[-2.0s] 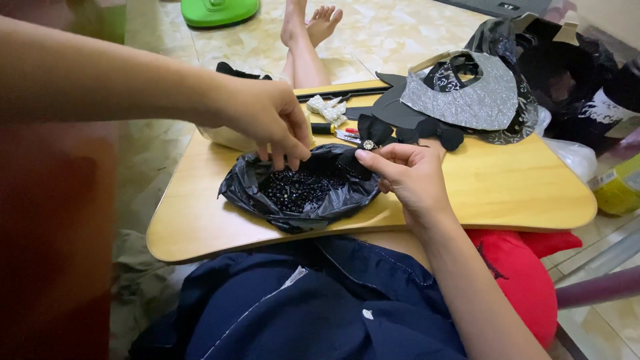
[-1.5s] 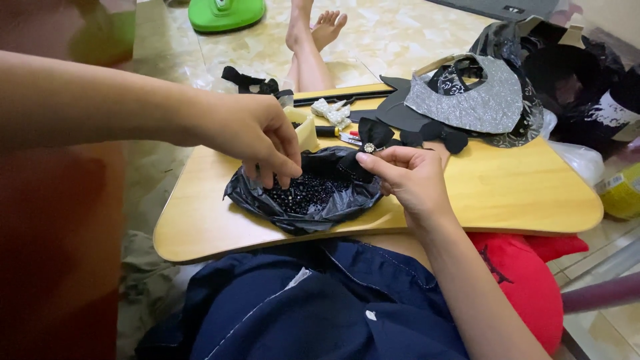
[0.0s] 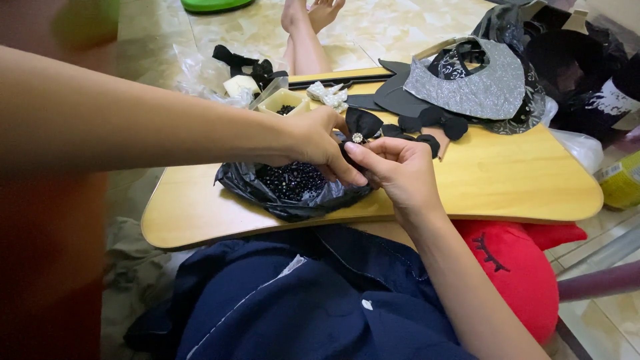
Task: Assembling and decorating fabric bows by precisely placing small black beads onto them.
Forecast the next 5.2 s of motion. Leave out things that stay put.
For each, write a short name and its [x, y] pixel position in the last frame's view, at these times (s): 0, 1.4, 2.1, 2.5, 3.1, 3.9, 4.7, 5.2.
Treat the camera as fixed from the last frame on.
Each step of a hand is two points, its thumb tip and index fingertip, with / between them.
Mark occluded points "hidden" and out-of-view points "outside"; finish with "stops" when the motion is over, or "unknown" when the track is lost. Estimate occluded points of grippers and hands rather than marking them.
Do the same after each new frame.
black fabric bow with rhinestone: [357, 138] [366, 135] [366, 136] [370, 134] [371, 135] [379, 133] stops
left hand: [358, 186]/[355, 150] [354, 177]/[351, 142] [351, 177]/[351, 144] [350, 175]/[349, 145] [350, 172]/[348, 145] [348, 165]/[346, 138] [348, 165]/[346, 142] [350, 163]/[346, 144]
right hand: [347, 148]/[353, 154] [356, 144]/[360, 150] [355, 144]/[361, 150] [358, 142]/[365, 151] [359, 145]/[366, 151] [367, 141]/[374, 149] stops

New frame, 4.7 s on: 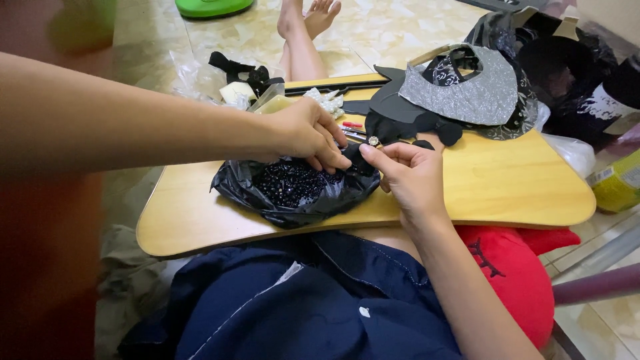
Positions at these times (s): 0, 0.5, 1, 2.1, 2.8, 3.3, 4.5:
black fabric bow with rhinestone: [373, 141] [375, 142] [385, 143] [367, 127] [332, 134] [323, 121] [333, 123]
left hand: [344, 170]/[342, 147] [346, 167]/[342, 149] [368, 176]/[363, 157] [371, 133]/[359, 138] [337, 147]/[336, 155] [329, 134]/[327, 137] [337, 138]/[340, 142]
right hand: [361, 149]/[369, 157] [364, 150]/[371, 158] [377, 154]/[386, 159] [446, 120]/[436, 119] [428, 114]/[417, 113] [371, 151]/[380, 141] [389, 132]/[385, 141]

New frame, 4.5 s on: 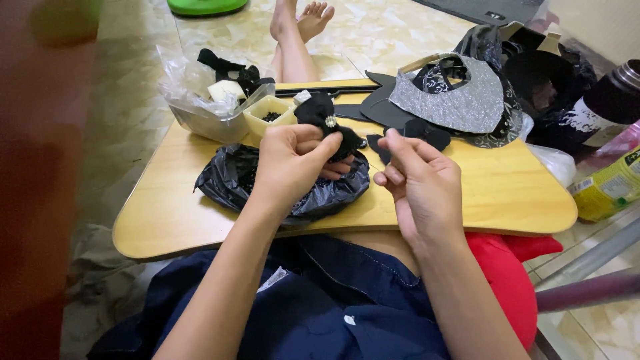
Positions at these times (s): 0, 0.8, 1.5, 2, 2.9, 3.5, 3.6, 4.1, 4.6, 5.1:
black fabric bow with rhinestone: [330, 122] [337, 144] [348, 160] [356, 171] stops
thin threaded sewing needle: hidden [349, 151] [351, 137] [306, 198] [304, 200] [299, 190] [301, 184] [307, 198] [306, 197] [310, 188]
left hand: [334, 137]/[337, 141] [341, 159]/[336, 161] [245, 165]/[247, 151] [254, 160]/[254, 148] [222, 152]/[215, 152] stops
right hand: [387, 132]/[383, 141] [356, 156]/[355, 154] [362, 143]/[357, 145] [322, 202]/[312, 198] [319, 203]/[310, 202] [313, 199]/[308, 193] [312, 194]/[305, 185] [322, 201]/[313, 196] [321, 203]/[312, 198] [318, 190]/[303, 183]

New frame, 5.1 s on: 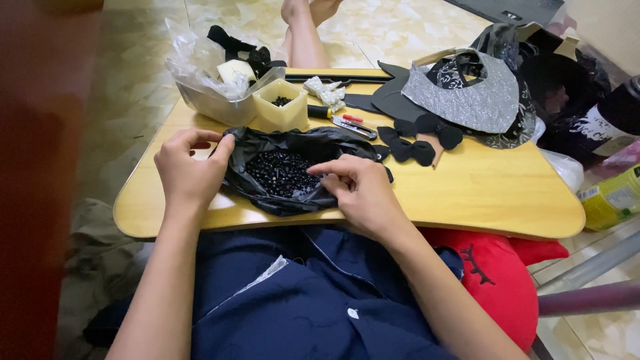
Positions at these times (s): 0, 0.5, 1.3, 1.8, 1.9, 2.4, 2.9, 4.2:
thin threaded sewing needle: [317, 181] [322, 183] [320, 188] [319, 192] [319, 192] [324, 183] [320, 184] [313, 194]
left hand: [231, 139]/[222, 141] [230, 140]/[221, 142] [232, 140]/[222, 142] [233, 140]/[223, 142] [231, 140]/[222, 141] [232, 140]/[223, 142] [232, 134]/[218, 126] [293, 210]/[282, 193]
right hand: [326, 183]/[311, 175] [335, 197]/[325, 190] [335, 198]/[326, 190] [332, 201]/[324, 194] [333, 200]/[326, 194] [337, 194]/[328, 188] [336, 195]/[327, 191] [326, 198]/[320, 197]

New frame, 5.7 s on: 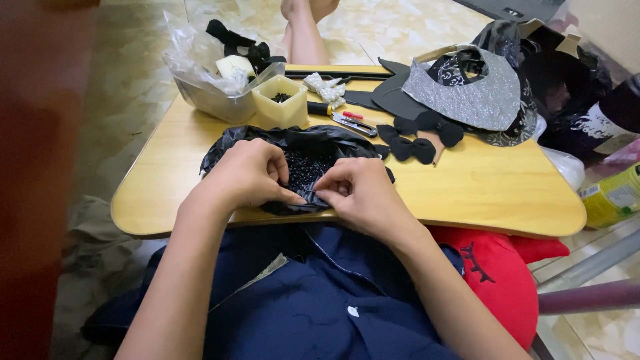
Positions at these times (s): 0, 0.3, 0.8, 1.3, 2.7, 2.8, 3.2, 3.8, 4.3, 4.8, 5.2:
black fabric bow with rhinestone: [385, 163] [385, 163] [385, 163] [385, 163] [385, 163] [385, 163] [385, 163] [385, 163] [373, 199] [336, 189] [346, 176]
black plastic bag of beads: [297, 169] [296, 169] [298, 170] [299, 169] [269, 169] stops
thin threaded sewing needle: [311, 194] [312, 192] [316, 190] [315, 196] [415, 113] [415, 111] [390, 107] [397, 147] [387, 153] [376, 161] [376, 143]
left hand: [291, 206]/[282, 188] [291, 204]/[283, 187] [292, 206]/[282, 186] [292, 207]/[282, 188] [311, 137]/[313, 145] [334, 124]/[344, 123] [390, 117]/[391, 117] [392, 155]/[393, 160] [392, 154]/[396, 173] [369, 150]/[366, 163] [362, 173]/[360, 140]
right hand: [325, 198]/[317, 194] [319, 197]/[306, 192] [328, 196]/[322, 195] [328, 200]/[322, 199] [423, 115]/[397, 119] [425, 112]/[396, 117] [393, 124]/[378, 127] [419, 117]/[415, 117] [440, 114]/[435, 114] [383, 172]/[376, 172] [385, 149]/[380, 147]

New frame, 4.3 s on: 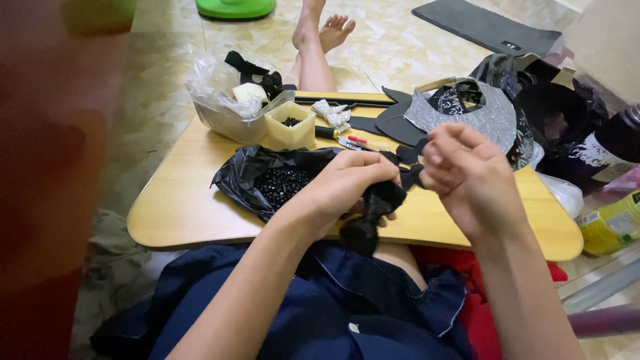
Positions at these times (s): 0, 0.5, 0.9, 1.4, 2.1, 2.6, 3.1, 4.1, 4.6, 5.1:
black fabric bow with rhinestone: [372, 215] [340, 204] [348, 192] [369, 169] [371, 186] [370, 224] [370, 197] [370, 137] [378, 131] [375, 143]
thin threaded sewing needle: [388, 171] [378, 178] [378, 161] [384, 159] [377, 150] [366, 187] hidden hidden hidden hidden
left hand: [392, 172]/[397, 190] [371, 168]/[368, 180] [364, 190]/[363, 158] [386, 178]/[387, 160] [374, 167]/[371, 149] [374, 202]/[368, 190] [338, 138]/[370, 178] [359, 151]/[357, 148] [369, 149]/[368, 144] [373, 175]/[378, 179]
right hand: [438, 136]/[433, 136] [384, 188]/[378, 189] [386, 168]/[382, 165] [392, 162]/[387, 164] [387, 156]/[386, 155] [373, 187]/[370, 186] [372, 180]/[366, 178] [392, 160]/[391, 165] [395, 159]/[391, 164] [395, 168]/[390, 171]

